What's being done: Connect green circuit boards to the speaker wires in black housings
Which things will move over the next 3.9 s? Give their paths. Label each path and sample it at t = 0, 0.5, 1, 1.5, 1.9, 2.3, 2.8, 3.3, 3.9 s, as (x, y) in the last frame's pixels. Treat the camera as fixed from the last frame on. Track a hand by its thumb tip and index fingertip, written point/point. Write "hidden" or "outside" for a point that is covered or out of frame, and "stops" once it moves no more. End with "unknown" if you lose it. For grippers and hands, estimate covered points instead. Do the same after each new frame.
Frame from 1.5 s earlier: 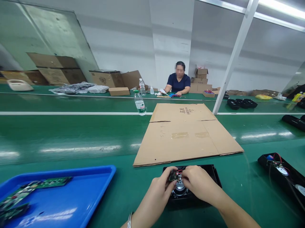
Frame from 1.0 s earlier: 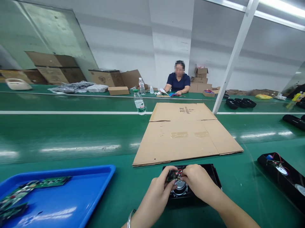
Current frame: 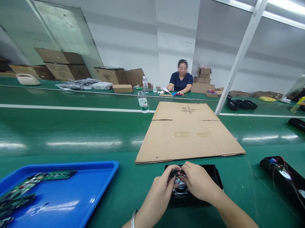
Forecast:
right hand: (183, 176)/(182, 177) (187, 188)/(185, 175) (188, 176)/(184, 177) (185, 185)/(183, 186) (186, 178)/(184, 181) (189, 176)/(188, 181) (187, 178)/(182, 181) (188, 177)/(183, 179) (188, 175)/(185, 181)

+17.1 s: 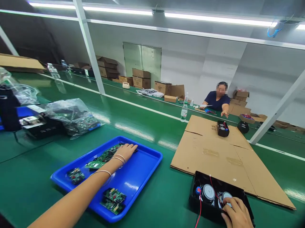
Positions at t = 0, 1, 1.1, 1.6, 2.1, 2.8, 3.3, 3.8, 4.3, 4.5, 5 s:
green circuit board: hidden (201, 185) (202, 186) (201, 188) (203, 191) (199, 201) (220, 198) (216, 193) (213, 192) (215, 193) (218, 194)
left hand: (131, 150)/(137, 151) (204, 188)/(204, 180) (205, 190)/(205, 182) (206, 191)/(206, 186) (206, 205)/(209, 197) (203, 205)/(197, 199) (216, 202)/(216, 195) (213, 191)/(212, 185) (209, 192)/(211, 185) (211, 195)/(217, 191) (214, 196)/(219, 196)
right hand: (223, 212)/(223, 212) (206, 187)/(201, 185) (206, 189)/(201, 191) (206, 193)/(201, 192) (207, 195)/(202, 197) (226, 198)/(217, 198) (241, 224)/(236, 225) (219, 204)/(218, 201) (216, 198)/(215, 204) (216, 200)/(216, 206) (216, 201)/(215, 201)

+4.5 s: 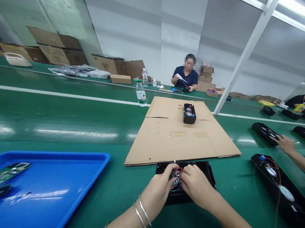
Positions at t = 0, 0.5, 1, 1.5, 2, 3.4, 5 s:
black speaker housing: (186, 183) (186, 183) (186, 183) (186, 183) (186, 183) (186, 183) (245, 188)
green circuit board: (175, 175) (176, 176) (175, 175) (171, 172) (170, 170) (174, 175) (238, 185)
left hand: (174, 176)/(180, 169) (175, 177)/(182, 173) (175, 173)/(181, 175) (169, 176)/(172, 170) (169, 171)/(172, 167) (171, 177)/(177, 174) (170, 164)/(166, 149)
right hand: (181, 176)/(181, 181) (182, 176)/(180, 177) (181, 176)/(179, 178) (183, 176)/(182, 170) (183, 177)/(182, 178) (179, 175)/(180, 182) (254, 201)/(253, 177)

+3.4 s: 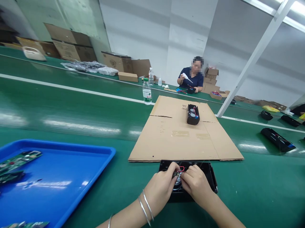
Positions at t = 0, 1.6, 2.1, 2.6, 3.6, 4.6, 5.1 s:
black speaker housing: (188, 182) (248, 193) (298, 199) stops
green circuit board: (176, 174) (239, 191) hidden hidden hidden hidden hidden
black speaker housing: hidden (211, 121) (211, 121) (212, 121) (200, 173) (197, 184) (197, 184)
green circuit board: hidden hidden hidden hidden hidden (47, 213) (151, 156)
left hand: (174, 176)/(179, 174) (172, 163)/(169, 148) (173, 156)/(171, 145) (174, 149)/(172, 140) (90, 189)/(109, 181) (38, 215)/(49, 206) (150, 159)/(154, 150)
right hand: (182, 175)/(182, 182) (255, 208)/(255, 183) (240, 156)/(242, 149) (204, 130)/(207, 127) (195, 177)/(193, 178) (181, 162)/(179, 158) (177, 170)/(176, 172)

